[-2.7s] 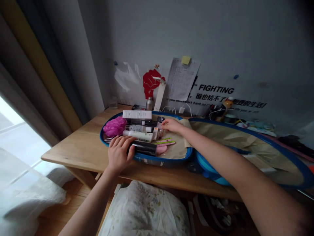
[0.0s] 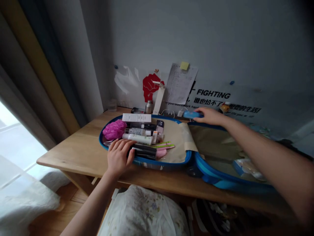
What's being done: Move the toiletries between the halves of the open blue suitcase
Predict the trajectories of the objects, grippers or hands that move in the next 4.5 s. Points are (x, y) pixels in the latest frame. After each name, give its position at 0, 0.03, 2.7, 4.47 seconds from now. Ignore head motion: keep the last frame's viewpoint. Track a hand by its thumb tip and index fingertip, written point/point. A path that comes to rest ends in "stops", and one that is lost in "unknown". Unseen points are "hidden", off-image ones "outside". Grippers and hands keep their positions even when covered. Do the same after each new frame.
small blue bottle: (192, 115) (185, 114) (135, 126) (135, 126)
box of cotton swabs: (249, 166) (249, 166) (208, 125) (159, 137)
right hand: (193, 118)/(193, 114) (186, 118)/(186, 112) (196, 132)/(196, 117) unknown

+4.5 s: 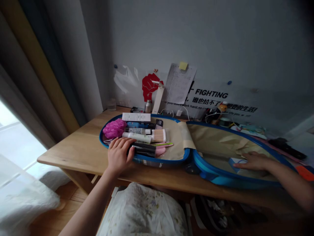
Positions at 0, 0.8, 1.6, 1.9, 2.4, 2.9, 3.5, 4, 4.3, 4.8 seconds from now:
blue suitcase: (189, 144) (189, 144) (189, 144) (189, 144) (189, 144) (188, 144) (185, 143) (165, 141) (151, 140) (130, 135)
square white and blue box: hidden (237, 154) (158, 134) stops
left hand: (132, 145)/(135, 140) (132, 145)/(135, 141) (132, 145)/(135, 140) (133, 145)/(135, 140) (133, 144)/(136, 135) (161, 157)/(164, 149) (161, 161)/(159, 158) (133, 158)/(135, 156) (117, 156)/(119, 153) (94, 152)/(96, 147)

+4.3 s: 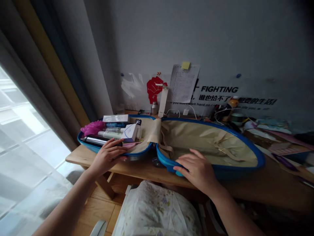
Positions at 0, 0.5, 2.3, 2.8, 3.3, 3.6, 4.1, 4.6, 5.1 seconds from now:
blue suitcase: (155, 140) (136, 136) stops
square white and blue box: (130, 132) (130, 132) (145, 117) (196, 150) (201, 152) (202, 152) (199, 152) stops
long white carton: (115, 119) (115, 119) (115, 119) (115, 119) (115, 119) (115, 119) (115, 119) (103, 117) (106, 111)
left hand: (125, 155)/(127, 153) (106, 152)/(108, 148) (146, 123)/(137, 113) (192, 158)/(192, 146) (198, 159)/(196, 147) (201, 157)/(198, 143) (150, 113)/(151, 112) (114, 122)/(112, 113) (113, 113)/(112, 107)
right hand: (174, 163)/(175, 164) (149, 160)/(153, 159) (228, 158)/(214, 150) stops

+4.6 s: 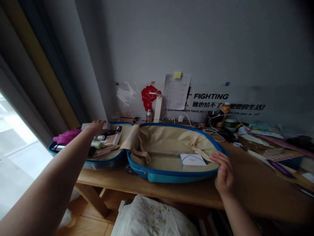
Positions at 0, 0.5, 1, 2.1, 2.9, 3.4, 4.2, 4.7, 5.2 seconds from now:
long white carton: (94, 127) (98, 119) (169, 135) (167, 157) stops
black cylindrical bottle: (74, 149) (74, 149) (74, 149) (74, 149) (74, 149) (117, 154) (172, 161) (167, 164) (165, 163)
left hand: (107, 130)/(105, 122) (106, 122)/(105, 116) (173, 133)/(176, 116) (169, 162)/(175, 152) (94, 141)/(107, 133) unknown

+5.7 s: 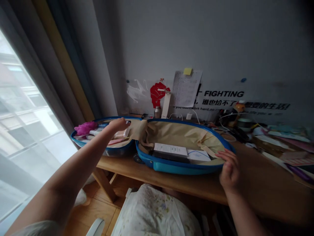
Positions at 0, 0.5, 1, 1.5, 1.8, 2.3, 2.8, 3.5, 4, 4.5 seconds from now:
box of cotton swabs: (122, 133) (123, 132) (131, 126) (141, 118) (195, 142) (202, 156) (200, 155) stops
left hand: (134, 123)/(131, 124) (131, 133)/(120, 128) unknown

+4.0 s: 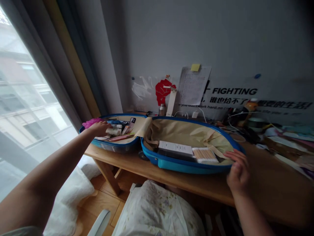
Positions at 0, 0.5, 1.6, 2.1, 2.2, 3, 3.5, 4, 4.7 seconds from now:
pale green and white tube: (106, 130) (108, 129) hidden (167, 139) stops
clear spray bottle: (113, 126) (113, 126) (113, 126) (113, 126) (113, 126) (113, 126) (112, 127) (116, 121) (168, 133)

